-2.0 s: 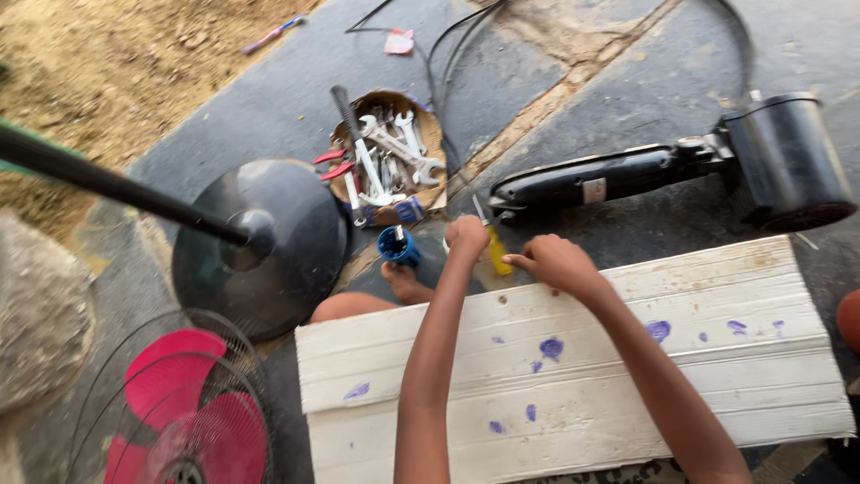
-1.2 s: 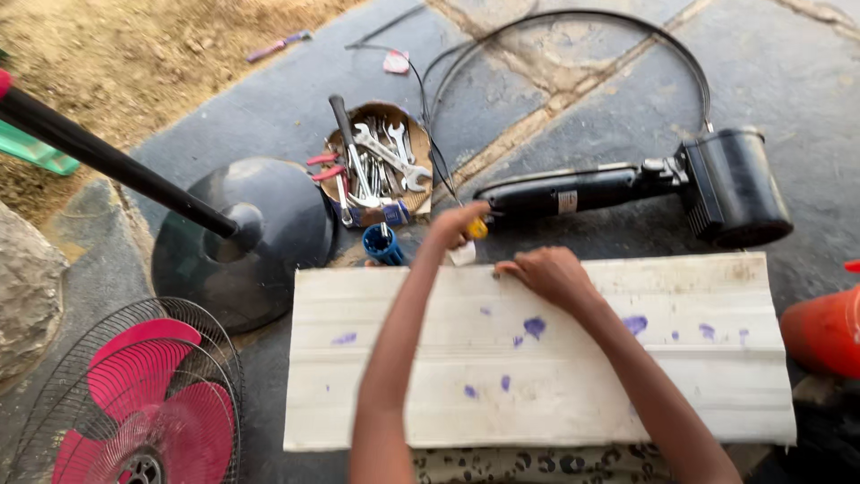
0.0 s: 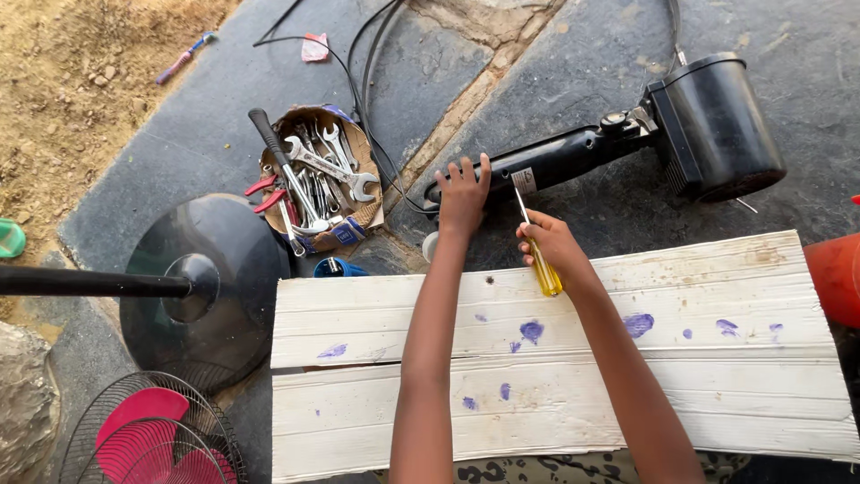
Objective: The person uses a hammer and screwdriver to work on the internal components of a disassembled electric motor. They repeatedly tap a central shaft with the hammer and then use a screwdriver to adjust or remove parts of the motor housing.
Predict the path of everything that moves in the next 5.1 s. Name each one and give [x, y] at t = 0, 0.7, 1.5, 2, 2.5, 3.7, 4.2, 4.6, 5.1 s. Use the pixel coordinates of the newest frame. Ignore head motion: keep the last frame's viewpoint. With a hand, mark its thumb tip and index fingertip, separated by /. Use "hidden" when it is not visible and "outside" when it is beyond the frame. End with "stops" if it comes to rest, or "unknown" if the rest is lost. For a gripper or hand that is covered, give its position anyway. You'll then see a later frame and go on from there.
yellow-handled screwdriver: [536, 250] [536, 253] [521, 223] [517, 218] [521, 217] [508, 213] [520, 217] [520, 218] [525, 212]
black fan motor with neck housing: [625, 138] [621, 134] [619, 133] [612, 133] stops
right hand: [523, 225]/[514, 215] [520, 224]/[517, 205] [504, 195]/[502, 202] [502, 190]/[501, 195] [505, 188]/[502, 193] [497, 186]/[497, 190] [503, 191]/[501, 198] [504, 190]/[498, 195] [511, 183]/[505, 186]

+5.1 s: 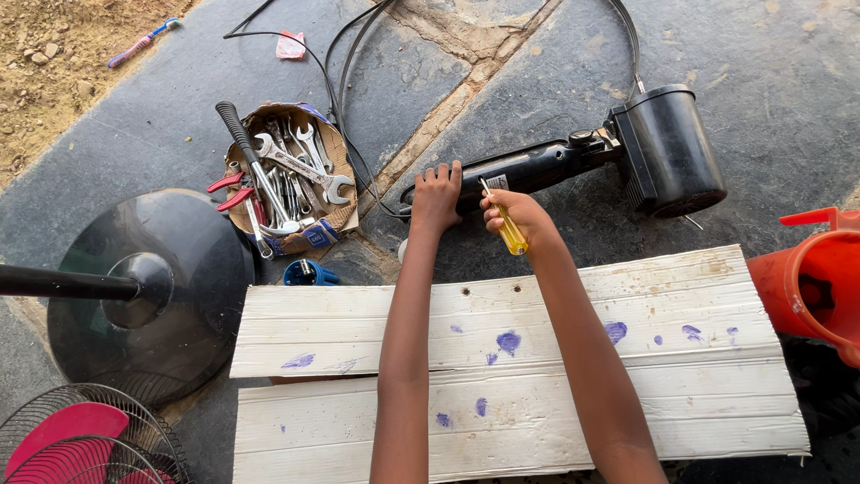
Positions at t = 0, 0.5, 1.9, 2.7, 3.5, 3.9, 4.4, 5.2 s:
yellow-handled screwdriver: [504, 222] [502, 217] [495, 219] [502, 219] [499, 213] [496, 212] [491, 209] [498, 202]
left hand: [453, 214]/[454, 161] [454, 214]/[454, 161] [454, 213]/[455, 161] [467, 209]/[450, 175] [526, 237]/[514, 262] [515, 241]/[491, 263] [461, 210]/[439, 153] [464, 206]/[441, 157]
right hand: [492, 193]/[486, 195] [490, 189]/[488, 192] [483, 191]/[479, 194] [488, 193]/[476, 195] [501, 189]/[487, 204] [498, 197]/[485, 200] [489, 195]/[480, 207] [487, 197]/[494, 218]

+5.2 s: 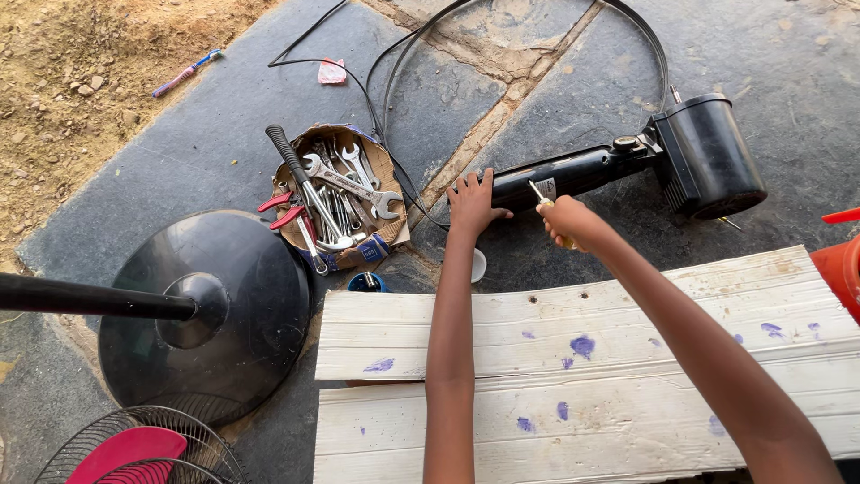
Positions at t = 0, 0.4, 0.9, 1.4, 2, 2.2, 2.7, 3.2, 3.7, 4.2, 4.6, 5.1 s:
yellow-handled screwdriver: [551, 212] [554, 209] [548, 203] [548, 201] [547, 195] [544, 193] [553, 205] [556, 204] [553, 198] [548, 198] [540, 203] [542, 206]
black fan motor with neck housing: [623, 159] [627, 157] [627, 156] [626, 157] [618, 149] [616, 146] [619, 149] [616, 142] stops
right hand: [539, 209]/[547, 228] [543, 202]/[550, 222] [545, 211]/[558, 225] [553, 212]/[553, 213] [554, 207]/[557, 205] [552, 204]/[555, 204] [560, 220]/[572, 207] [561, 220]/[569, 208] [554, 214]/[562, 199] [546, 212]/[557, 203] [542, 209]/[539, 208] [539, 213]/[541, 225]

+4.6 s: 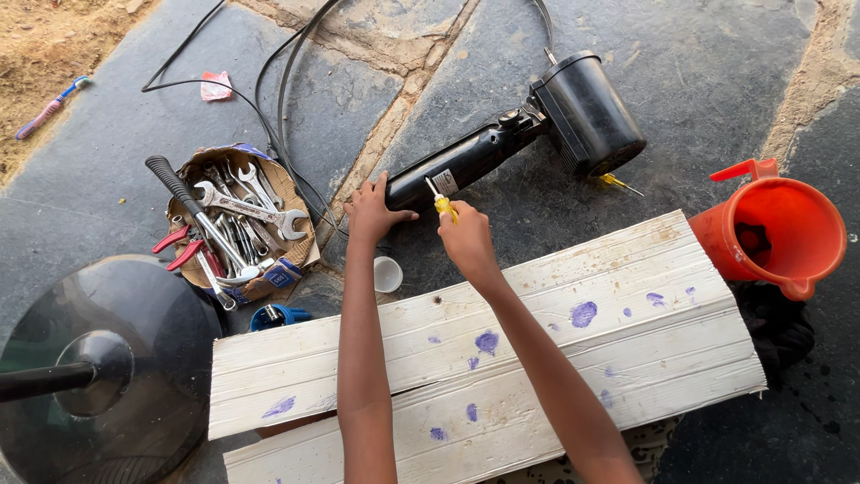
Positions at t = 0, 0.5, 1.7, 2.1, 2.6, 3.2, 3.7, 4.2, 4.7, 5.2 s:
yellow-handled screwdriver: [442, 206] [448, 207] [437, 199] [434, 196] [435, 190] [449, 207] [451, 202] [447, 206] [449, 207] [454, 211]
black fan motor with neck housing: [513, 133] [515, 131] [500, 126] stops
left hand: [418, 220]/[383, 174] [421, 219]/[387, 175] [419, 217]/[386, 176] [418, 216]/[386, 177] [417, 219]/[384, 179] [422, 221]/[385, 184] [425, 221]/[388, 189] stops
right hand: [444, 213]/[444, 211] [445, 215]/[452, 226] [443, 214]/[450, 214] [448, 206]/[453, 196] [456, 194]/[461, 197] [442, 210]/[450, 207] [446, 207]/[473, 235] [441, 214]/[470, 230] [474, 209]/[485, 210] [445, 208]/[453, 213]

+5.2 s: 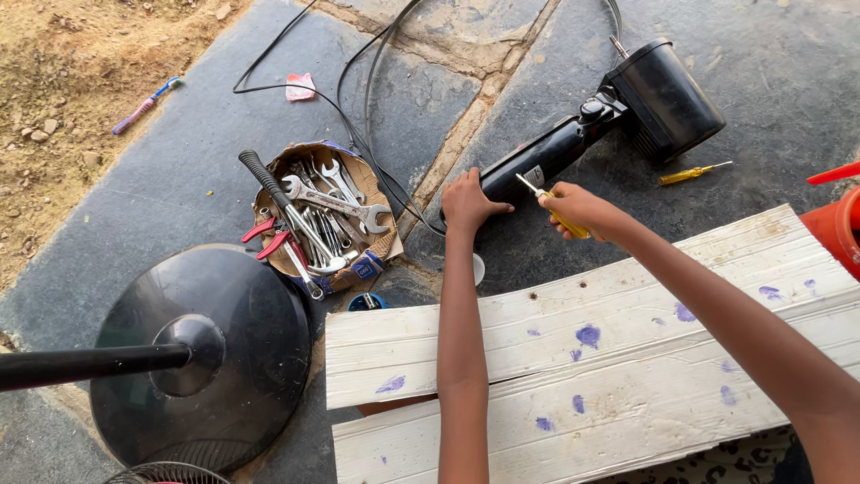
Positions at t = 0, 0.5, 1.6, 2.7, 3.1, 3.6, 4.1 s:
right hand: [541, 200]/[545, 205] [538, 197]/[550, 218] [546, 211]/[562, 201] [548, 197]/[552, 188] [551, 201]/[553, 190] [547, 197]/[549, 190] [542, 201]/[543, 200]

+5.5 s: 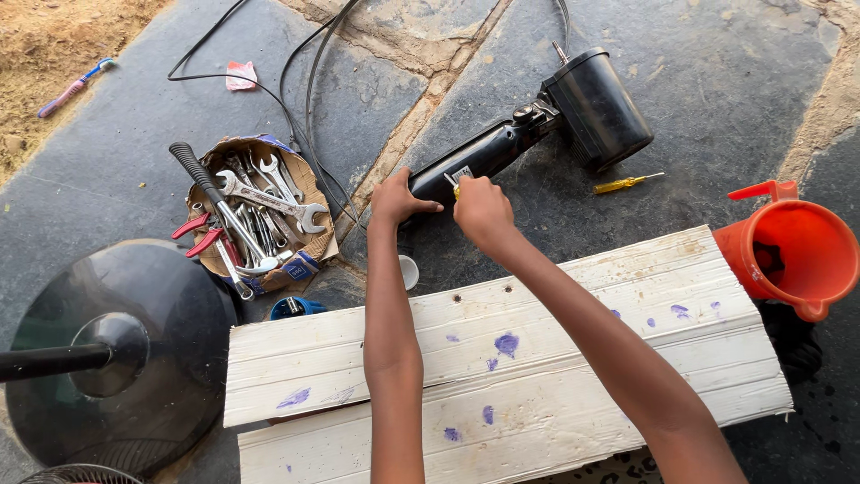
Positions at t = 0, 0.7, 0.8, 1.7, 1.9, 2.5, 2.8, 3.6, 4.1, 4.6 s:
yellow-handled screwdriver: [458, 192] [467, 205] [466, 204] [463, 197] [465, 196] [476, 201] [475, 203] [468, 195] stops
left hand: [441, 212]/[411, 184] [443, 211]/[411, 181] [445, 212]/[413, 181] [443, 214]/[413, 181] [438, 189]/[414, 168] [461, 176]/[464, 192] [454, 179]/[456, 195] [423, 169]/[406, 177] stops
right hand: [460, 200]/[468, 196] [470, 222]/[470, 194] [469, 222]/[473, 196] [480, 213]/[464, 193] [482, 211]/[465, 193] [466, 211]/[482, 184] [473, 201]/[474, 211] [476, 207]/[486, 203] [483, 212]/[479, 183] [482, 211]/[466, 180]

